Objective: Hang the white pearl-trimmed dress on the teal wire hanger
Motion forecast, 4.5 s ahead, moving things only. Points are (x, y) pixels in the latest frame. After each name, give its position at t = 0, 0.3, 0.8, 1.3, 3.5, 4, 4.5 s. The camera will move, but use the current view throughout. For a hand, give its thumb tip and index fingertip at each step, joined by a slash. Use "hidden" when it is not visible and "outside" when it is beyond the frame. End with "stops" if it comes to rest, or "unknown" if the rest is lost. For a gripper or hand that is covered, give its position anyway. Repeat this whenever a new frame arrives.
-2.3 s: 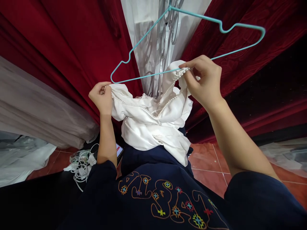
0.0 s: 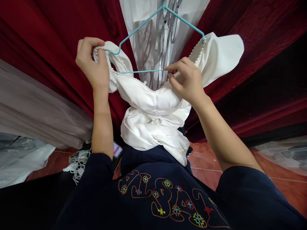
teal wire hanger: (162, 45) (163, 45) (165, 43) (161, 44) (170, 44) (170, 45) (164, 44)
left hand: (97, 50)/(100, 49) (103, 78)/(103, 80) (142, 71)/(147, 73) (136, 73)/(142, 73) (148, 77)/(162, 75) (147, 75)/(161, 73) (152, 75)/(163, 75)
right hand: (168, 76)/(163, 72) (170, 75)/(165, 72) (178, 70)/(174, 66) (246, 39)/(243, 32) (249, 57)/(260, 56) unknown

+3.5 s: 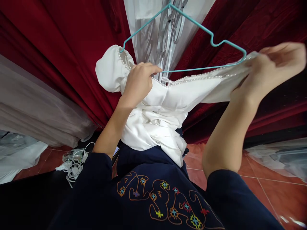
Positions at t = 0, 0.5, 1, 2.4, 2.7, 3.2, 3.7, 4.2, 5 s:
white pearl-trimmed dress: (157, 111) (158, 111) (157, 114) (151, 117) (153, 119) (154, 117) (158, 115) (157, 124) (151, 123)
teal wire hanger: (173, 43) (173, 45) (166, 44) (167, 47) (167, 46) (167, 47) (164, 47) (164, 47) (174, 45)
left hand: (148, 76)/(162, 75) (147, 74)/(162, 72) (153, 74)/(163, 76) (117, 82)/(117, 83) (145, 78)/(150, 71) (145, 79)/(154, 78) (146, 76)/(154, 76) (145, 74)/(151, 74) (108, 86)/(111, 81)

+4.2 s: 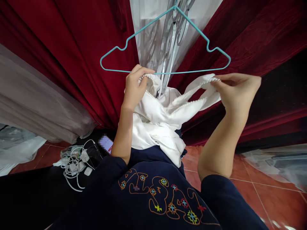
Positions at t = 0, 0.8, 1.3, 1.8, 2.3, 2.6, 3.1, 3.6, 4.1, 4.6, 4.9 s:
white pearl-trimmed dress: (157, 124) (152, 123) (152, 121) (153, 121) (152, 121) (153, 121) (152, 121) (152, 121) (158, 118) (159, 110) (158, 110)
teal wire hanger: (168, 47) (178, 46) (182, 46) (184, 46) (181, 46) (183, 46) (184, 46) (182, 46) (182, 44) (171, 45) (172, 45)
left hand: (148, 74)/(154, 74) (111, 84)/(113, 79) unknown
right hand: (214, 78)/(215, 74) (183, 70)/(182, 74) (182, 72)/(181, 75) (183, 71)/(181, 74) (181, 71)/(179, 73) (183, 72)/(180, 74) (182, 71)/(180, 74) (181, 71)/(179, 74) (206, 77)/(210, 70) unknown

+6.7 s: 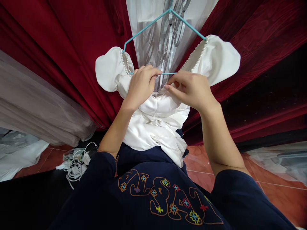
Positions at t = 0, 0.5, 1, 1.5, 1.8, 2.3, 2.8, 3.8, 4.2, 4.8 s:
white pearl-trimmed dress: (157, 116) (157, 113) (156, 115) (154, 112) (155, 112) (156, 116) (158, 117) (155, 120) (156, 124) (153, 121)
teal wire hanger: (167, 47) (167, 47) (167, 46) (168, 47) (169, 46) (166, 46) (166, 46) (169, 49) (176, 48) (178, 48)
left hand: (154, 76)/(165, 77) (156, 77)/(165, 75) (156, 78)/(163, 72) (103, 47)/(110, 48) (102, 63)/(104, 65) (139, 72)/(143, 66) (146, 72)/(150, 72) (144, 78)/(155, 75) (148, 79)/(161, 75) (101, 76)/(107, 71)
right hand: (166, 88)/(167, 88) (168, 80)/(172, 88) (163, 77)/(159, 73) (165, 77)/(156, 70) (164, 77)/(158, 71) (164, 79)/(157, 69) (190, 68)/(197, 57) unknown

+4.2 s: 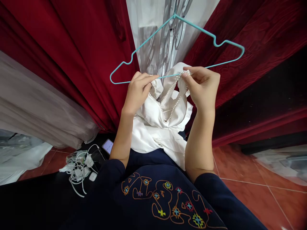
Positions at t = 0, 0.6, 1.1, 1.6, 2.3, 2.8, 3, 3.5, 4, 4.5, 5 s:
white pearl-trimmed dress: (158, 127) (155, 123) (155, 123) (156, 122) (161, 123) (161, 112) (161, 111) (161, 115) (162, 116) (160, 117) (155, 115)
teal wire hanger: (177, 51) (178, 51) (179, 50) (177, 48) (178, 48) (174, 50) (174, 49) (170, 51) stops
left hand: (149, 81)/(161, 78) (103, 80)/(109, 75) (120, 57)/(125, 46) (132, 42)/(127, 39) (157, 78)/(169, 79) (153, 79)/(167, 81) (154, 79)/(166, 81) (154, 79)/(167, 79) (154, 81)/(167, 81) (155, 79)/(168, 80) (129, 63)/(126, 49)
right hand: (183, 75)/(184, 70) (183, 75)/(182, 77) (181, 76)/(180, 77) (179, 74)/(180, 78) (200, 76)/(202, 75) (251, 45)/(261, 35) (258, 49)/(264, 37) (256, 48)/(252, 39) unknown

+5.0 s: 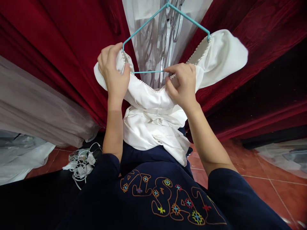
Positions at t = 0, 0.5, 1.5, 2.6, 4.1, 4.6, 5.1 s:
white pearl-trimmed dress: (154, 112) (155, 110) (158, 115) (156, 123) (154, 120) (156, 113) (157, 109)
teal wire hanger: (167, 43) (167, 43) (164, 44) (175, 42) (179, 40) (174, 39) (170, 39)
left hand: (126, 59)/(122, 44) (100, 61)/(106, 61) (143, 71)/(147, 73) (141, 81)/(144, 77) (144, 30)/(146, 34) (136, 38)/(147, 39) (137, 37)/(146, 35)
right hand: (167, 80)/(162, 74) (164, 80)/(159, 71) (206, 54)/(205, 39) (192, 67)/(188, 69) (194, 67)/(191, 68) unknown

